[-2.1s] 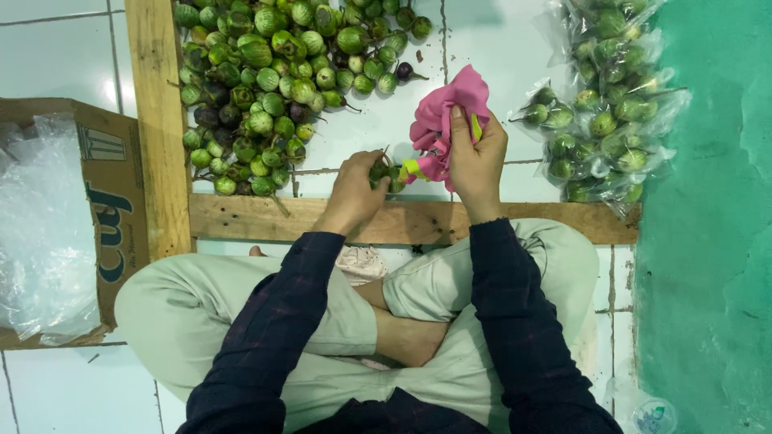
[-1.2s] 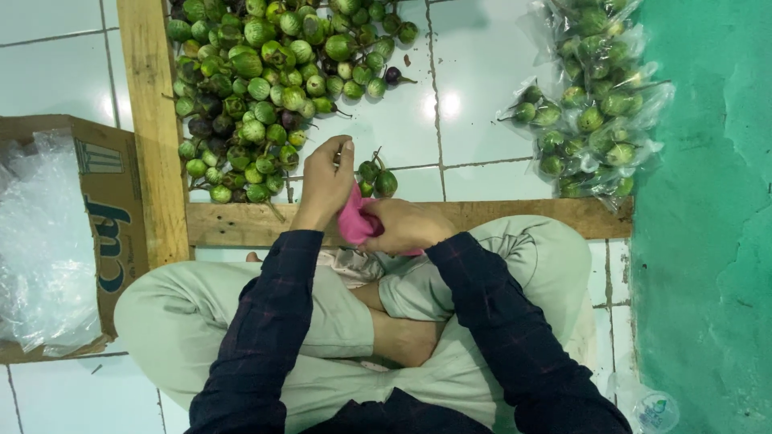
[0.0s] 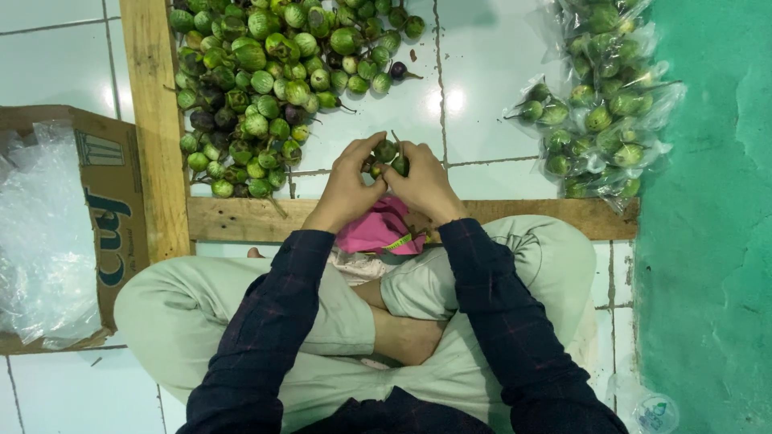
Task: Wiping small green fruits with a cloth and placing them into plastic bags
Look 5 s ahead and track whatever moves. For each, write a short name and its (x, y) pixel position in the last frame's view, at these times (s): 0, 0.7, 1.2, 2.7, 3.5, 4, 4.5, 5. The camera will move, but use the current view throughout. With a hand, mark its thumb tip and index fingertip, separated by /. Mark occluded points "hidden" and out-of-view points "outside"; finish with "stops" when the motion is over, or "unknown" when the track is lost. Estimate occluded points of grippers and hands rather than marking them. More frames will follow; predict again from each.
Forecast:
pink cloth: (378, 229) (378, 229) (378, 229) (378, 229) (366, 208) (333, 210) (354, 222) (356, 224)
small pale green fruit: (375, 169) (388, 158) (395, 157) hidden (446, 164) stops
small green fruit: (398, 165) (409, 148) (415, 167) hidden hidden (414, 183) stops
small green fruit: (385, 151) (400, 137) (409, 132) hidden hidden (407, 164) stops
left hand: (380, 179)/(383, 132) (392, 169)/(383, 130) (369, 158)/(358, 145) (380, 181)/(378, 169) (339, 180)/(340, 178) (275, 189)/(274, 176) (304, 222)/(302, 219) (59, 222)/(56, 224)
right hand: (388, 171)/(393, 156) (387, 145)/(390, 130) (403, 137)/(390, 127) (398, 186)/(404, 150) (370, 184)/(383, 163) (332, 241)/(333, 211) (352, 247)/(364, 204) (113, 245)/(94, 229)

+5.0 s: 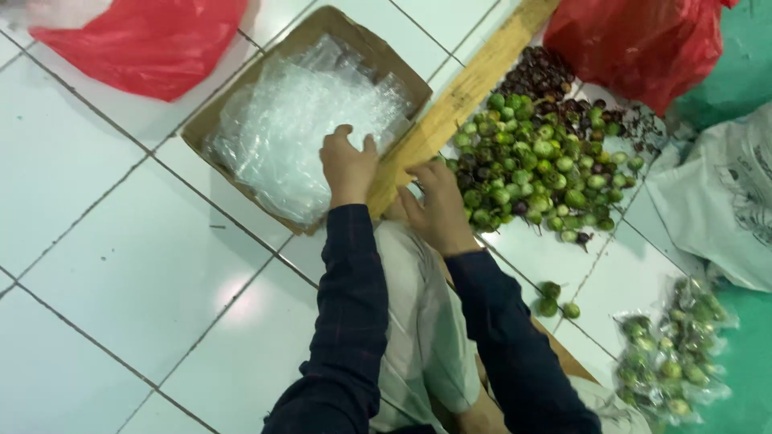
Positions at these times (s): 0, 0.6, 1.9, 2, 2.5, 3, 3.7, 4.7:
small pale green fruit: (571, 310) (571, 310) hidden hidden hidden (646, 297) (620, 292) hidden
small clear plastic bag: hidden (389, 100) (602, 294) (590, 281) (588, 277) (582, 289) (583, 288) (556, 275)
left hand: (367, 138)/(347, 131) (360, 121)/(360, 114) (585, 280)/(595, 279) (580, 266)/(590, 265) (587, 254)/(585, 257) (597, 269)/(595, 275) (586, 267)/(591, 267) (550, 270)/(554, 255)
right hand: (399, 187)/(405, 171) (391, 118)/(385, 114) (635, 296)/(628, 282) (639, 298)/(642, 290) (550, 307)/(552, 303) (619, 296)/(644, 282) (596, 292)/(613, 276) (538, 298)/(550, 302)

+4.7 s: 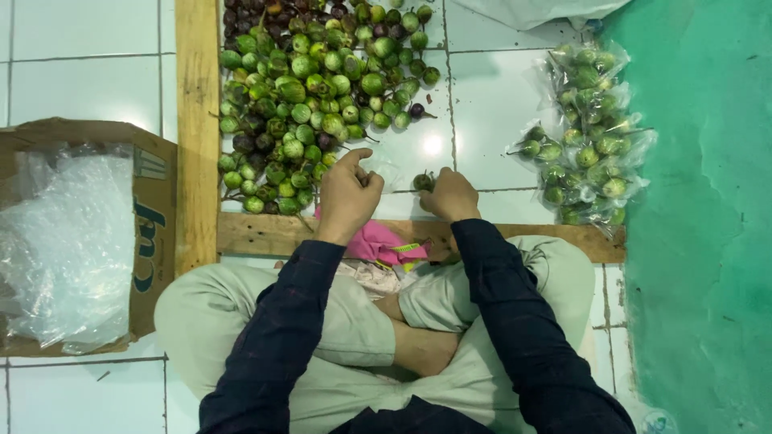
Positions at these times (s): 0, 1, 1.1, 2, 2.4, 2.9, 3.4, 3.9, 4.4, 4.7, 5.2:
small green fruit: (426, 199) (400, 170) (398, 169) hidden hidden hidden hidden hidden hidden hidden hidden
small green fruit: (421, 182) hidden hidden (419, 182) (404, 159) (389, 168) (391, 169) (390, 178) (393, 165) (395, 173) hidden
small clear plastic bag: (386, 175) (395, 176) (396, 175) (402, 177) (398, 177) (389, 177) (391, 174) (392, 178) (395, 169) (401, 172) (404, 169)
left hand: (373, 178)/(373, 158) (387, 179)/(393, 153) (388, 180)/(395, 154) (385, 181)/(392, 158) (381, 176)/(385, 150) (374, 172)/(382, 150) (379, 176)/(387, 155) (385, 183)/(390, 159) (378, 175)/(378, 155) (380, 176)/(386, 163) (384, 166)/(388, 171)
right hand: (423, 192)/(442, 184) (403, 161)/(402, 153) (404, 159)/(397, 155) (418, 190)/(419, 179) (407, 157)/(404, 135) (386, 178)/(388, 156) (385, 176)/(387, 162) (392, 194)/(396, 179) (413, 160)/(409, 166) (421, 157)/(419, 161) (421, 151)/(419, 156)

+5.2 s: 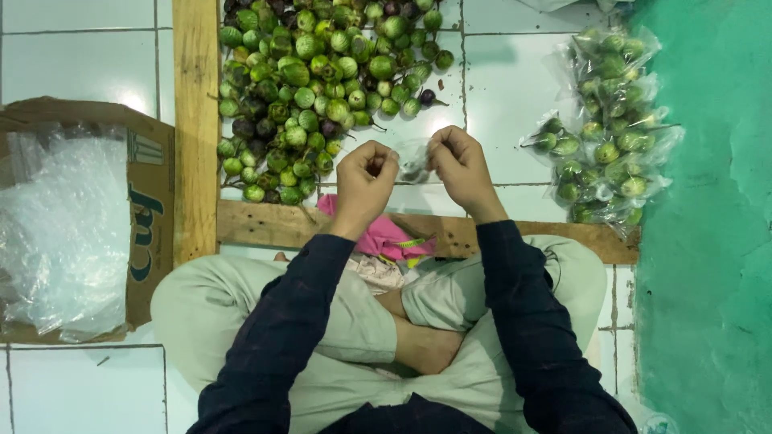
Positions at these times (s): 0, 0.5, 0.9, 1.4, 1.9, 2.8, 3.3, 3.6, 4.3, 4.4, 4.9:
small clear plastic bag: (413, 162) (415, 154) (412, 164) (418, 165) (421, 154) (431, 166) (429, 182) (428, 221) (416, 190) (413, 178) (435, 165)
left hand: (392, 159)/(396, 163) (402, 163)/(404, 170) (398, 161)/(402, 171) (408, 170)/(405, 180) (402, 162)/(403, 173) (417, 193)/(420, 200) (409, 198)/(416, 207) (415, 217)/(407, 218) (412, 193)/(405, 198) (405, 176)/(403, 182) (393, 158)/(409, 147)
right hand: (432, 143)/(429, 148) (410, 153)/(421, 140) (429, 165)/(421, 146) (441, 158)/(427, 143) (424, 169)/(422, 134) (446, 131)/(453, 115) (410, 187)/(416, 179) (423, 202)/(432, 219) (427, 164)/(423, 176) (420, 154)/(417, 167) (387, 182)/(399, 158)

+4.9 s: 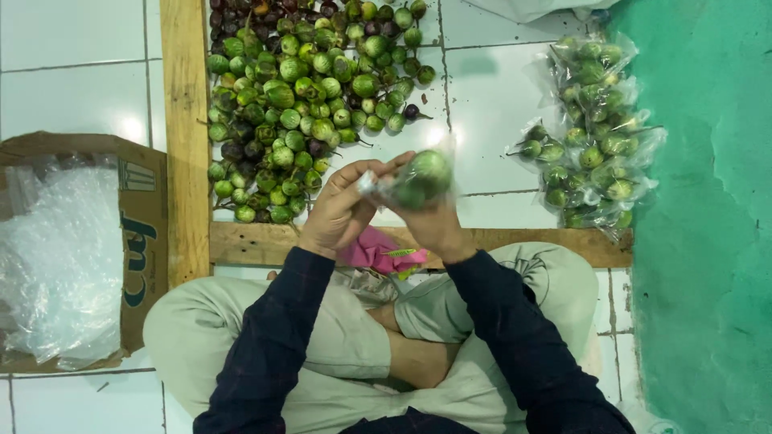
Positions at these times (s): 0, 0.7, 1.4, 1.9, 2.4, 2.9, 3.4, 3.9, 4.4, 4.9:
small clear plastic bag: (417, 178) (391, 195) (391, 181) (391, 162) (392, 178) (389, 190) (387, 190) (417, 185) (516, 127) (538, 117)
left hand: (375, 173)/(390, 162) (392, 190)/(390, 178) (388, 174)/(391, 171) (387, 169)/(384, 161) (388, 180)/(387, 185) (395, 177)/(391, 179) (385, 175)/(385, 182) (399, 187)/(400, 173) (508, 133)/(497, 110) (524, 116)/(520, 98)
right hand: (372, 197)/(382, 172) (396, 183)/(393, 179) (393, 181)/(391, 170) (398, 173)/(403, 166) (396, 188)/(397, 189) (400, 178)/(398, 179) (384, 192)/(390, 180) (424, 164)/(432, 157) (541, 121)/(545, 120) (536, 135)/(545, 141)

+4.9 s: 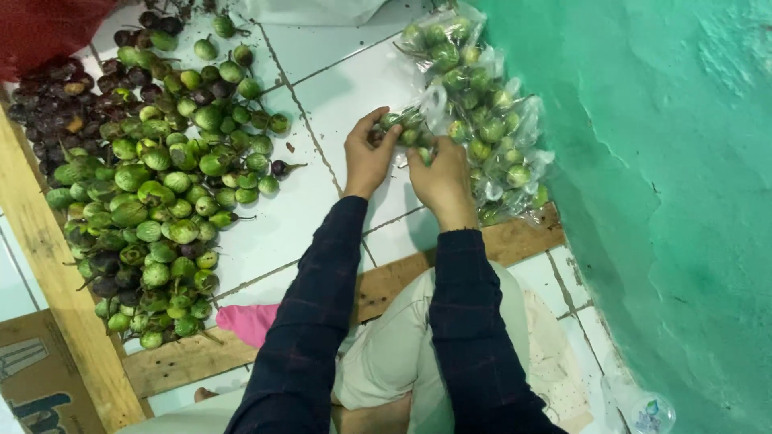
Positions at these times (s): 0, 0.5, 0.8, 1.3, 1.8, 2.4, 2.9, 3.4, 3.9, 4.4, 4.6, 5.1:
pink cloth: (250, 322) (250, 322) (250, 322) (283, 340) (253, 356) (235, 396) (250, 351) (240, 349) (216, 349) (255, 283) (249, 333) (251, 360)
small green fruit: hidden hidden hidden hidden hidden hidden hidden hidden (160, 249) (272, 287) (269, 302) (239, 318)
left hand: (399, 127)/(388, 108) (414, 128)/(397, 100) (386, 196)/(371, 170) (287, 322)/(283, 299) (263, 348)/(241, 312) (237, 356)/(252, 353) (215, 325)/(233, 320) (262, 335)/(260, 326) (196, 240)/(169, 242) (297, 286)/(288, 277) (287, 301)/(275, 280) (258, 322)/(232, 295)
right hand: (409, 152)/(428, 149) (377, 180)/(393, 174) (375, 178)/(390, 168) (295, 269)/(303, 242) (278, 323)/(273, 310) (241, 365)/(246, 344) (269, 314)/(272, 312) (259, 292)/(246, 316) (256, 297)/(252, 304) (267, 274)/(275, 274) (263, 297)/(275, 309) (246, 307)/(252, 325)

